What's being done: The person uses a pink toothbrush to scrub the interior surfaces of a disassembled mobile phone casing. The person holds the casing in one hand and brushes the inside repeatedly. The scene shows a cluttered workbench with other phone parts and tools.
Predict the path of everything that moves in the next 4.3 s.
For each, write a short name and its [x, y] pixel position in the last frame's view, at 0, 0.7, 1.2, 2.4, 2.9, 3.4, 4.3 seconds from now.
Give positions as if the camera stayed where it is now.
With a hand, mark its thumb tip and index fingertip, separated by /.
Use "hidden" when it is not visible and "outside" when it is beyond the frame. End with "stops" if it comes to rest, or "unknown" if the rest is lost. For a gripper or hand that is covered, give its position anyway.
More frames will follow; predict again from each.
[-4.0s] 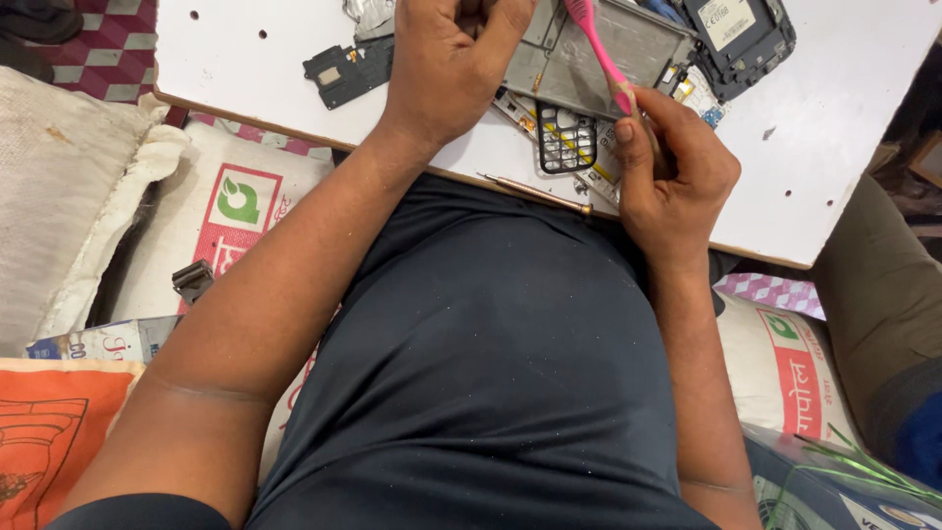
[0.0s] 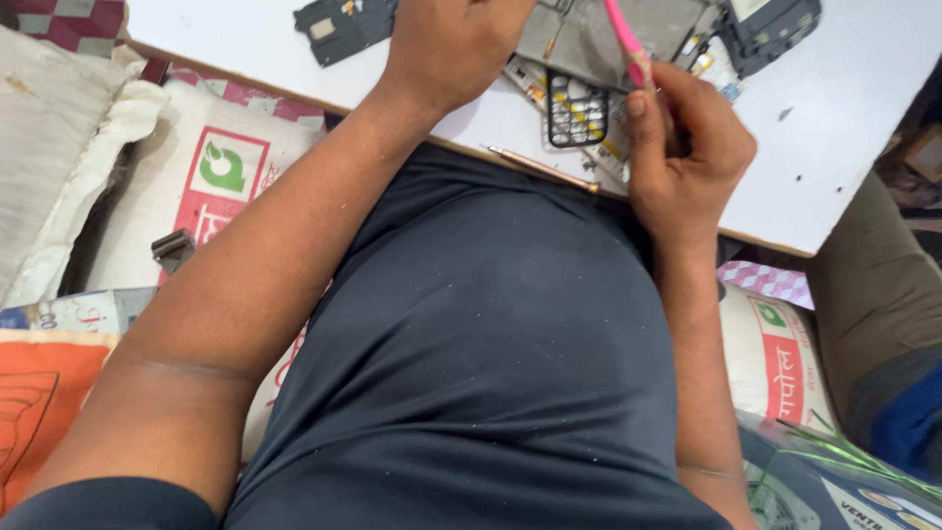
pink toothbrush: [636, 59] [627, 62] [626, 62] outside [810, 102] outside [633, 94]
grey metal phone casing: [595, 29] [603, 26] [602, 26] outside [779, 52] [729, 45] [635, 30]
left hand: outside/[500, 15] outside outside outside [717, 2]/outside unknown
right hand: [637, 86]/[652, 72] [631, 96]/[642, 78] [629, 98]/[642, 77] [586, 44]/[608, 2] [811, 141]/[830, 110] outside [648, 128]/[668, 95]

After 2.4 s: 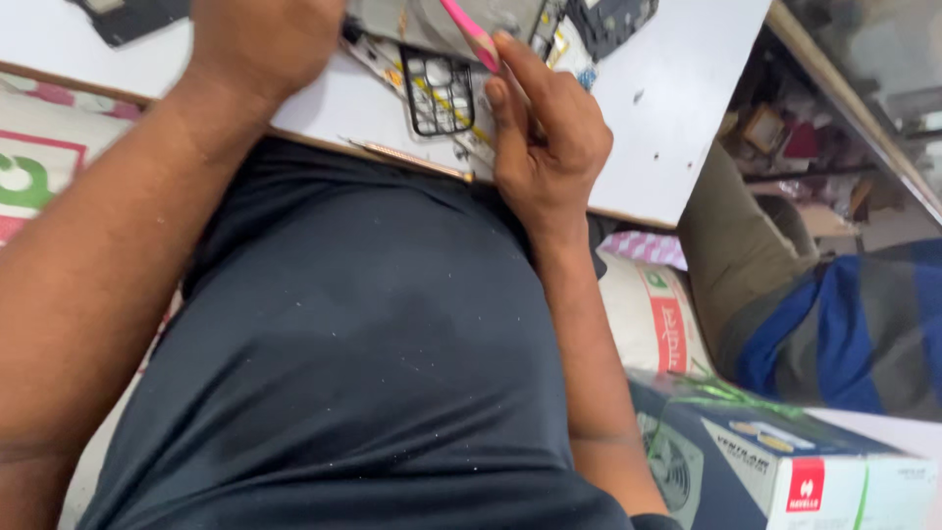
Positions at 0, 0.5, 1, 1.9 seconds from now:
pink toothbrush: [481, 46] [712, 129] outside [556, 130]
grey metal phone casing: [434, 15] [676, 90] [631, 85] [546, 76]
left hand: outside/[375, 9] [619, 47]/[633, 16] unknown
right hand: [507, 87]/[521, 51] [718, 163]/[729, 136] [468, 29]/outside [573, 159]/[587, 130]

